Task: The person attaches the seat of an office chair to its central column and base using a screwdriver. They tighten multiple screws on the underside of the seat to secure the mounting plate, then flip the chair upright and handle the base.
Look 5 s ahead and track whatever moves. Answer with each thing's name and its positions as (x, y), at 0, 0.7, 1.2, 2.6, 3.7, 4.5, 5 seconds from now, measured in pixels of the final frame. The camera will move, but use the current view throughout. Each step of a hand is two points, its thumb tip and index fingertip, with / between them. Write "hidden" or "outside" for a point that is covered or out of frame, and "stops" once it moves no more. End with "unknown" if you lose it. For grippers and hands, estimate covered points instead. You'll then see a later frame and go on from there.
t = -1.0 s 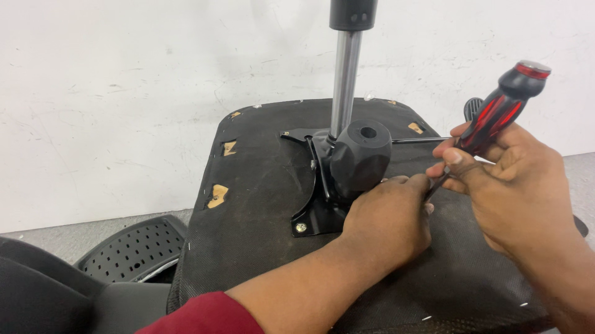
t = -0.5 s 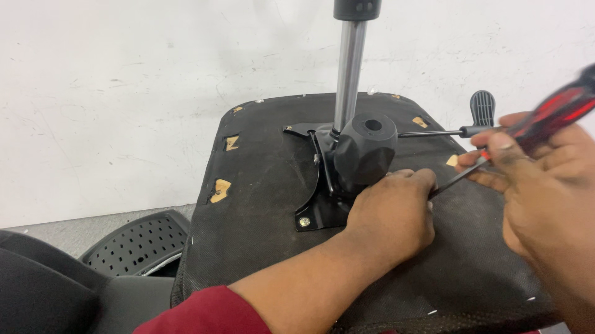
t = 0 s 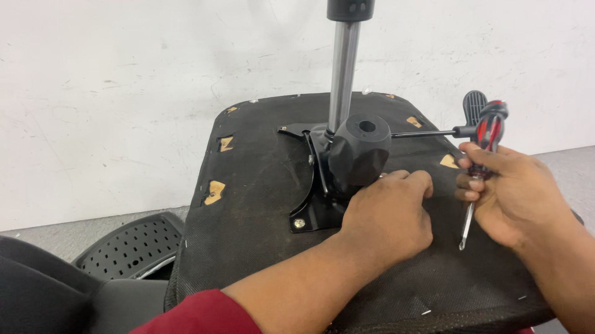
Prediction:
red and black screwdriver: (481, 165) (475, 187) (500, 195) (500, 204) (505, 204) (499, 146) (502, 144)
black chair seat with mounting plate and column: (335, 204) (335, 204) (335, 204) (346, 239) (355, 272) (372, 197) (381, 186)
left hand: (417, 213)/(422, 195) (415, 250)/(424, 239) (325, 221)/(328, 213) (225, 211)/(205, 243) (197, 266)/(179, 284) (219, 184)/(204, 188) (229, 168)/(207, 179)
right hand: (476, 147)/(464, 150) (441, 168)/(454, 173) (469, 188)/(489, 191) (465, 202)/(472, 192) (480, 218)/(494, 209) (476, 160)/(473, 135) (484, 156)/(480, 137)

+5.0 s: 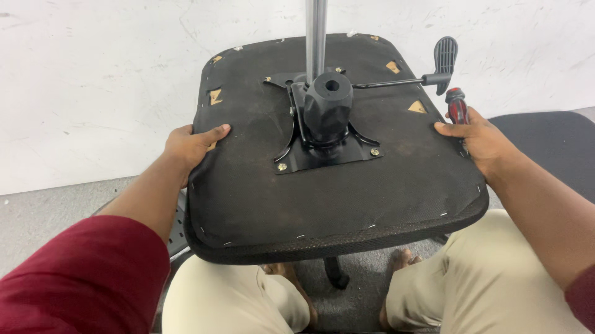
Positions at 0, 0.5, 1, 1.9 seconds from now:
red and black screwdriver: (459, 117) (471, 129) (465, 154) (477, 189)
black chair seat with mounting plate and column: (328, 144) (336, 131) (336, 135) (347, 152)
left hand: (226, 128)/(212, 137) (260, 148)/(233, 129) (284, 167)/(260, 143) (353, 207)/(334, 184)
right hand: (439, 126)/(446, 110) (450, 132)/(459, 128) (443, 151)/(451, 144) (465, 168)/(459, 163)

